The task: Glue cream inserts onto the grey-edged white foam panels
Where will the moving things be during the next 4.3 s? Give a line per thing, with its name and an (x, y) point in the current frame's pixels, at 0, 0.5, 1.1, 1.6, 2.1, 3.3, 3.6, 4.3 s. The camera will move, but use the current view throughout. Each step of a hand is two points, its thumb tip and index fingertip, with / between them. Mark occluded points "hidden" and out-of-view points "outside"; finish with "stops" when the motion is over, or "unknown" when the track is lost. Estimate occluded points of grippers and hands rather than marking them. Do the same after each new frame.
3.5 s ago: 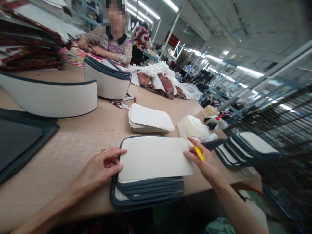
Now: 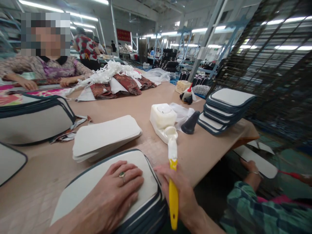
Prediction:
yellow-handled glue brush: (173, 179) (164, 189) (137, 171) (135, 176) (112, 188) (131, 179) (145, 187) (184, 209)
cream insert sheet: (105, 189) (118, 172) (63, 213) outside outside outside outside outside
left hand: (139, 190)/(151, 181) (125, 195)/(138, 173) (127, 206)/(125, 204) outside/(85, 223) outside/(89, 209) (71, 217)/(76, 190) (97, 177)/(104, 166) (114, 207)/(124, 180)
right hand: (161, 175)/(155, 173) (152, 200)/(148, 206) (127, 184)/(121, 173) (124, 187)/(126, 179) (101, 208)/(103, 202) (119, 180)/(124, 180) unknown

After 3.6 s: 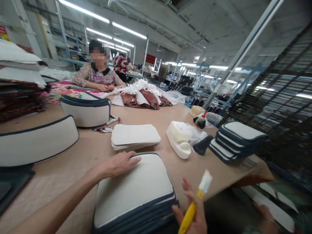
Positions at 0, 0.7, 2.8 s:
yellow-handled glue brush: (170, 177) (199, 200) (147, 143)
cream insert sheet: (133, 187) (158, 188) (104, 183)
left hand: (138, 158)/(137, 155) (149, 181)/(157, 166) outside

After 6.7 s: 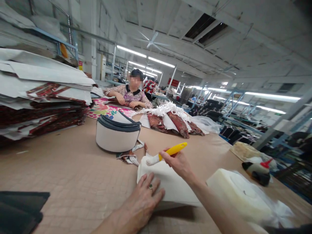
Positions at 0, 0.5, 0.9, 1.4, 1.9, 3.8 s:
yellow-handled glue brush: (167, 153) (177, 157) (202, 161) (184, 169) (190, 181) outside
left hand: (153, 203)/(164, 192) (154, 201)/(165, 192) (149, 195)/(163, 190) (154, 157)/(156, 156) (158, 164)/(159, 163) unknown
right hand: (160, 152)/(161, 156) (171, 156)/(171, 159) (196, 159)/(196, 162) (178, 167)/(177, 171) (184, 181)/(184, 185) outside

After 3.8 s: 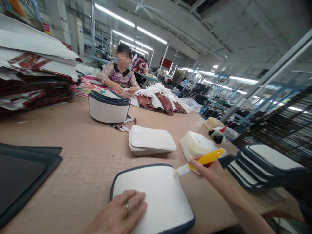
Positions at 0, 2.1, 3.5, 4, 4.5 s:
yellow-handled glue brush: (201, 161) (218, 155) (214, 150) (209, 172) (206, 170)
cream insert sheet: (153, 138) (153, 138) (169, 164) (172, 199) (171, 197)
right hand: (191, 160)/(193, 163) (209, 151)/(204, 151) (192, 153)/(195, 133) (190, 178)/(193, 154) (186, 176)/(191, 152)

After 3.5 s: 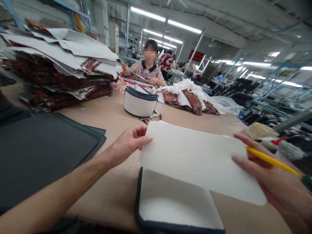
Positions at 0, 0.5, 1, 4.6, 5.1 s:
yellow-handled glue brush: (266, 158) (254, 181) (249, 178) hidden (211, 178)
cream insert sheet: (200, 161) (198, 197) (196, 194) hidden (177, 178)
left hand: (155, 137)/(152, 135) (145, 188)/(146, 166) (141, 199)/(147, 181) unknown
right hand: (232, 155)/(235, 134) (225, 180)/(229, 157) (219, 178)/(226, 155) unknown

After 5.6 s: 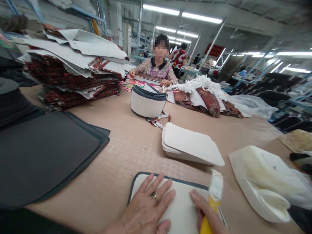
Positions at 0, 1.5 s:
yellow-handled glue brush: (212, 208) outside
cream insert sheet: (175, 205) (184, 213)
left hand: (165, 221)/(175, 194) (180, 192)/(180, 168)
right hand: (199, 211)/(192, 196) outside

